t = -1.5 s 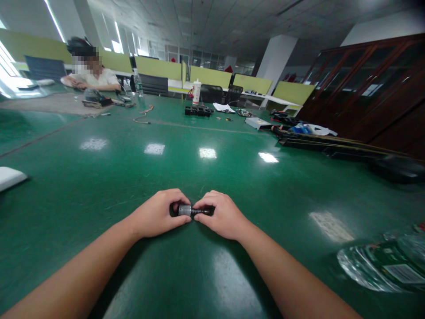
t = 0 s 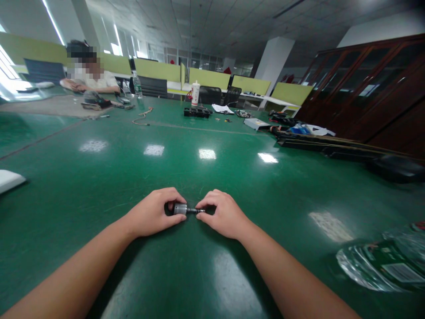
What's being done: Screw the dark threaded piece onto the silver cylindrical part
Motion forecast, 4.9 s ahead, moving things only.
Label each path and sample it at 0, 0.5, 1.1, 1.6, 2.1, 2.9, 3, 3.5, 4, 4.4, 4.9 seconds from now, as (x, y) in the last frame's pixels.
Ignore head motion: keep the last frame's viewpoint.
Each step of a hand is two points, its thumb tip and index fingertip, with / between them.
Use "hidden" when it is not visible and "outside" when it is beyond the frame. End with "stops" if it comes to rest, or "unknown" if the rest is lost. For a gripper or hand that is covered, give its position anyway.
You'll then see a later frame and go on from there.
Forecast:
right hand: (199, 216)/(195, 211) (199, 214)/(197, 210) (204, 209)/(201, 205) (196, 215)/(191, 208) (194, 213)/(190, 210) (194, 217)/(190, 213) stops

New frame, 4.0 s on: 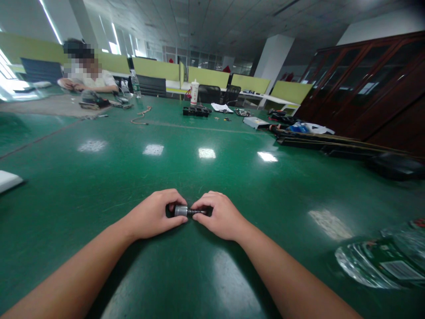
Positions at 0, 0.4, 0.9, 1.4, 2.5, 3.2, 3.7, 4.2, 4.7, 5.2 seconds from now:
silver cylindrical part with black shaft: (181, 210) (181, 210) (181, 210) (181, 210) (178, 207) (175, 204) (180, 208) stops
dark threaded piece: (202, 211) (202, 211) (202, 211) (203, 211) (207, 208) (211, 203) (204, 208) (201, 209) stops
right hand: (195, 217)/(191, 213) (195, 218)/(192, 213) (194, 217)/(192, 213) (195, 217)/(194, 213) (200, 214)/(198, 210) (204, 208)/(202, 205) (197, 214)/(192, 208) (194, 214)/(190, 210) stops

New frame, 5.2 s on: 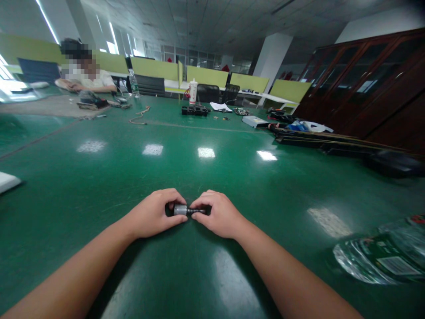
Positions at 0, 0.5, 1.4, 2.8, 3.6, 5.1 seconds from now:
right hand: (193, 215)/(189, 211) (192, 218)/(191, 212) (197, 214)/(195, 211) (199, 211)/(197, 207) (192, 215)/(189, 210) (192, 214)/(189, 210)

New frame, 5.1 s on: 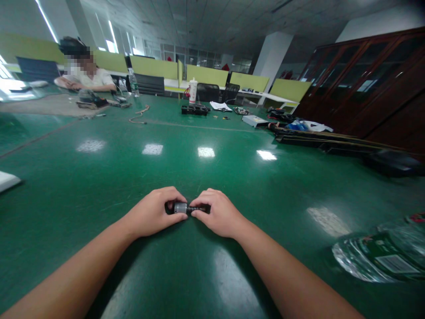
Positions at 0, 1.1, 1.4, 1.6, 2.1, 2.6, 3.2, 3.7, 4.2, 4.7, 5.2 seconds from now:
dark threaded piece: (199, 208) (202, 207) (202, 207) (203, 207) (205, 205) (206, 204) (212, 200) (201, 207) stops
right hand: (193, 213)/(189, 210) (194, 213)/(192, 209) (195, 212)/(193, 207) (196, 211)/(194, 207) (197, 210)/(195, 206) (198, 209)/(197, 205) (206, 205)/(203, 201) (195, 213)/(189, 203) stops

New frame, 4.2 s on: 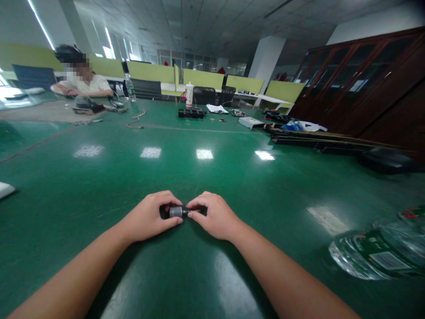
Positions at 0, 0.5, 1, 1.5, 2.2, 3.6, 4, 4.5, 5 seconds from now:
silver cylindrical part with black shaft: (176, 212) (176, 210) (177, 210) (177, 209) (176, 209) (173, 210) (171, 210) (167, 207) (168, 207)
left hand: (181, 220)/(183, 211) (181, 218)/(183, 210) (182, 218)/(184, 210) (184, 218)/(183, 209) (182, 217)/(181, 210) (180, 219)/(179, 212) (178, 218)/(178, 211) (175, 216)/(175, 209) (175, 215)/(174, 208)
right hand: (189, 214)/(185, 211) (191, 216)/(185, 210) (191, 214)/(185, 209) (191, 214)/(185, 208) (189, 215)/(185, 208) (189, 217)/(189, 212) (190, 217)/(189, 212) (196, 212)/(195, 209) (195, 212)/(194, 208)

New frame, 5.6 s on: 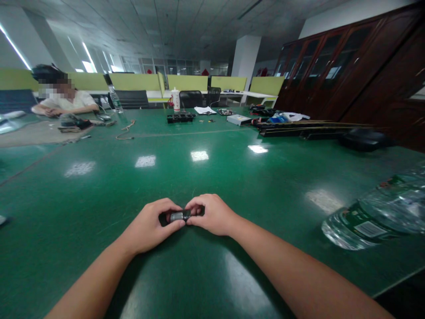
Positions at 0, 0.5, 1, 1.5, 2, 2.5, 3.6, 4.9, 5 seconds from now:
silver cylindrical part with black shaft: (177, 216) (176, 217) (176, 217) (175, 218) (173, 218) (172, 217) (168, 215) (176, 217) (176, 217)
left hand: (184, 222)/(185, 217) (181, 226)/(182, 217) (182, 224)/(182, 217) (181, 224)/(180, 218) (179, 225)/(178, 219) (179, 224)/(177, 219) (173, 221)/(173, 215) (182, 222)/(183, 216) (182, 223)/(183, 216)
right hand: (187, 222)/(184, 213) (187, 222)/(183, 217) (186, 222)/(183, 217) (187, 221)/(185, 217) (187, 225)/(185, 218) (188, 223)/(187, 217) (195, 215)/(194, 212) (188, 220)/(184, 215) (188, 220)/(184, 215)

